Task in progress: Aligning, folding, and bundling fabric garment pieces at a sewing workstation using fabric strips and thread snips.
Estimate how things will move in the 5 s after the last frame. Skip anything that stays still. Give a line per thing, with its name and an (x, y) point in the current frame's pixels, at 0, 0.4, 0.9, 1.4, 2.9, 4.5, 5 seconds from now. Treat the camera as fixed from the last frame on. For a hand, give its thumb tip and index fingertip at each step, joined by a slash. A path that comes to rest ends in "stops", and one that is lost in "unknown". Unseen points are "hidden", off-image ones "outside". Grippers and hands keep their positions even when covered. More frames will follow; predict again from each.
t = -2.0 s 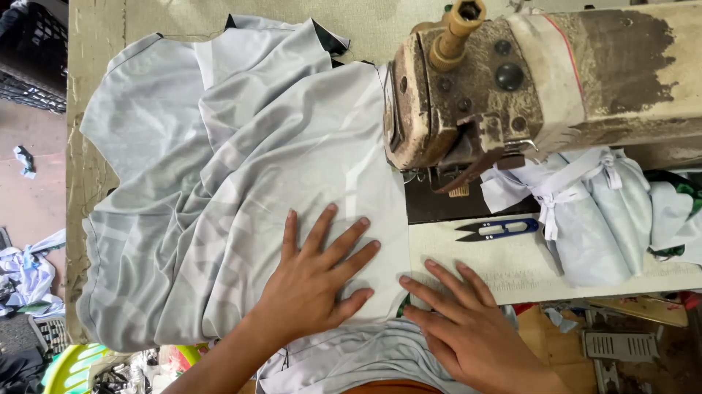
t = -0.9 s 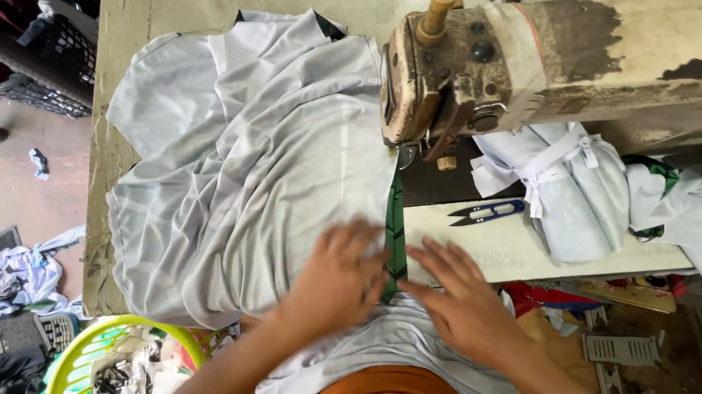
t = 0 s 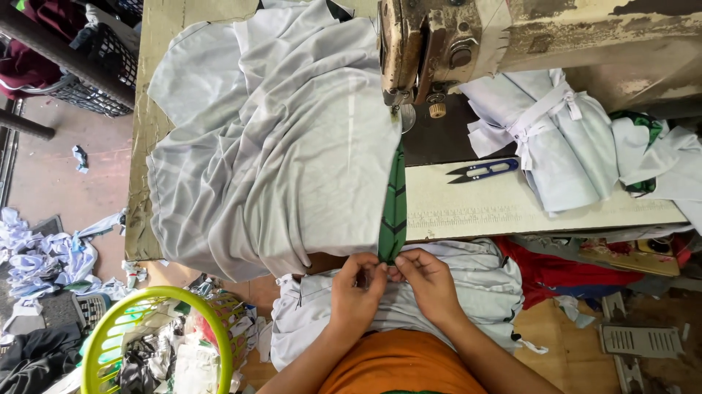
large light gray shirt: (274, 148) (274, 145) (274, 150) (272, 149) (262, 131) (254, 112) (242, 101)
left hand: (382, 267)/(378, 263) (380, 273)/(384, 265) (390, 275)/(396, 273) (393, 279)/(394, 274) (382, 134)/(385, 96) (365, 70)/(369, 44) (341, 29)/(343, 9)
right hand: (400, 261)/(396, 262) (407, 270)/(402, 269) (401, 273)/(400, 271) (406, 276)/(404, 260) (404, 179)/(399, 168) unknown

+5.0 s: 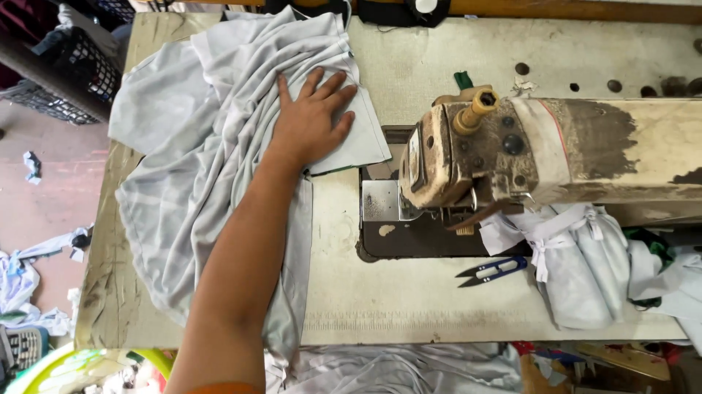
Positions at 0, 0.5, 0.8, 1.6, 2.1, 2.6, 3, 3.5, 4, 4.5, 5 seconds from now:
large light gray shirt: (230, 153) (221, 212) (232, 165) stops
green-black patterned sleeve piece with gray reverse: (664, 268) (664, 268) (664, 268) (663, 275) outside outside outside (456, 289) (343, 288) (327, 289) (321, 297)
left hand: (354, 111)/(356, 85) (342, 340)/(350, 329) outside outside/(318, 386) outside/(329, 387) outside outside (457, 328)/(405, 335) (228, 275)/(247, 255) (197, 313)/(209, 284) (163, 338)/(174, 331)

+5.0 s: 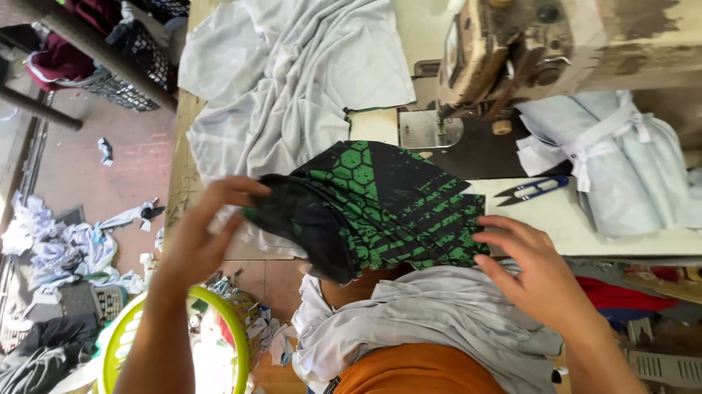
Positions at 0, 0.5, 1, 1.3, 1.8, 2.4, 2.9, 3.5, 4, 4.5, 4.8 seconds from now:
green-black patterned sleeve piece with gray reverse: (367, 210) (325, 219) (364, 225) (368, 228) (376, 232) (367, 230) (371, 225) (375, 214) (365, 205) (364, 195) (363, 193)
left hand: (245, 211)/(253, 208) (192, 139)/(202, 141) (434, 186)/(437, 187) (423, 189)/(427, 195) (426, 190)/(427, 197) (429, 189)/(428, 190) (422, 182)/(422, 190) (405, 148)/(415, 163) (430, 156)/(432, 156) (427, 145)/(431, 135) (426, 144)/(426, 134)
right hand: (481, 261)/(471, 242) (436, 242)/(429, 217) (433, 218)/(435, 177) (417, 249)/(413, 223) (439, 235)/(430, 216) (405, 216)/(413, 179) (428, 206)/(401, 203) (418, 232)/(406, 221) (456, 220)/(445, 211) (452, 218)/(446, 190) (456, 212)/(448, 184)

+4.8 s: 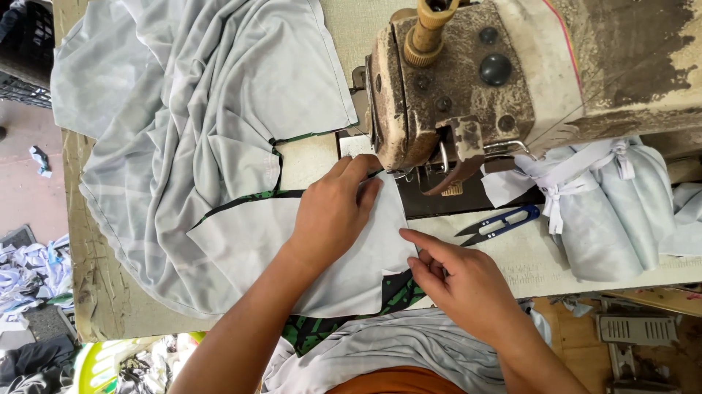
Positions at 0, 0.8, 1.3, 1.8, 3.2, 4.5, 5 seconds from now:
green-black patterned sleeve piece with gray reverse: (302, 254) (299, 252) (291, 230) (289, 227) (293, 239) (312, 235) (312, 235)
left hand: (374, 183)/(374, 168) (385, 216)/(380, 179) (384, 201)/(383, 169) (382, 199)/(382, 162) (397, 230)/(379, 172) (386, 289)/(409, 284) (407, 292)/(411, 273)
right hand: (414, 266)/(403, 231) (403, 237)/(389, 202) (400, 227)/(396, 191) (405, 224)/(402, 192) unknown

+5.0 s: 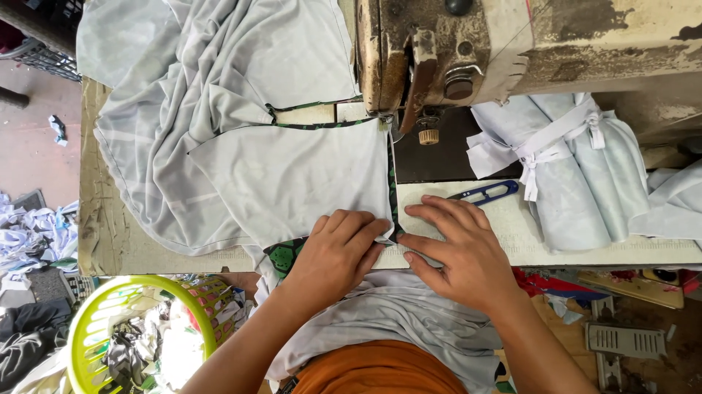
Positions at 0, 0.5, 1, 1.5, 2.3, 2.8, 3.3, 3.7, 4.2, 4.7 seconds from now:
green-black patterned sleeve piece with gray reverse: (298, 183) (292, 180) (290, 180) (293, 182) (293, 182) (288, 175) (287, 153) stops
left hand: (381, 242)/(387, 226) (368, 241)/(369, 236) (369, 240)/(372, 238) (360, 239)/(365, 237) (367, 241)/(365, 243) (363, 239)/(369, 235) (364, 205)/(369, 198) (369, 192)/(367, 193) (371, 198)/(369, 199) (375, 193)/(375, 194)
right hand: (403, 253)/(396, 242) (392, 259)/(383, 248) (404, 196)/(383, 183) (413, 176)/(392, 166) (410, 247)/(390, 244) (402, 242)/(383, 241) (404, 220)/(386, 212) (409, 211)/(387, 203) (423, 204)/(400, 198) (418, 204)/(402, 202)

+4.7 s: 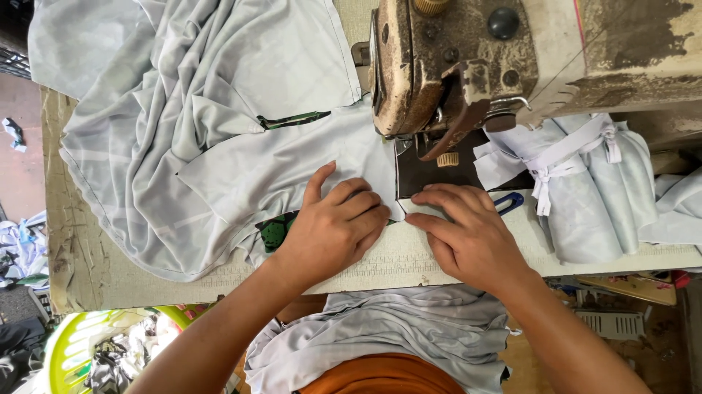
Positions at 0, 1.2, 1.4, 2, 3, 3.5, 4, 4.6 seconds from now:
green-black patterned sleeve piece with gray reverse: (287, 173) (279, 160) (277, 160) (280, 152) (273, 156) stops
left hand: (384, 214)/(383, 214) (383, 191)/(379, 188) (381, 187)/(377, 186) (381, 193)/(375, 182) (361, 170)/(354, 173) (358, 162)/(355, 162) (357, 166)/(354, 166) (357, 173)/(355, 169)
right hand: (429, 224)/(411, 221) (410, 186)/(397, 179) (401, 191)/(388, 168) (402, 178)/(394, 177) (400, 160)/(401, 159) (393, 157)/(408, 143) (403, 157)/(412, 156) (460, 127)/(438, 128)

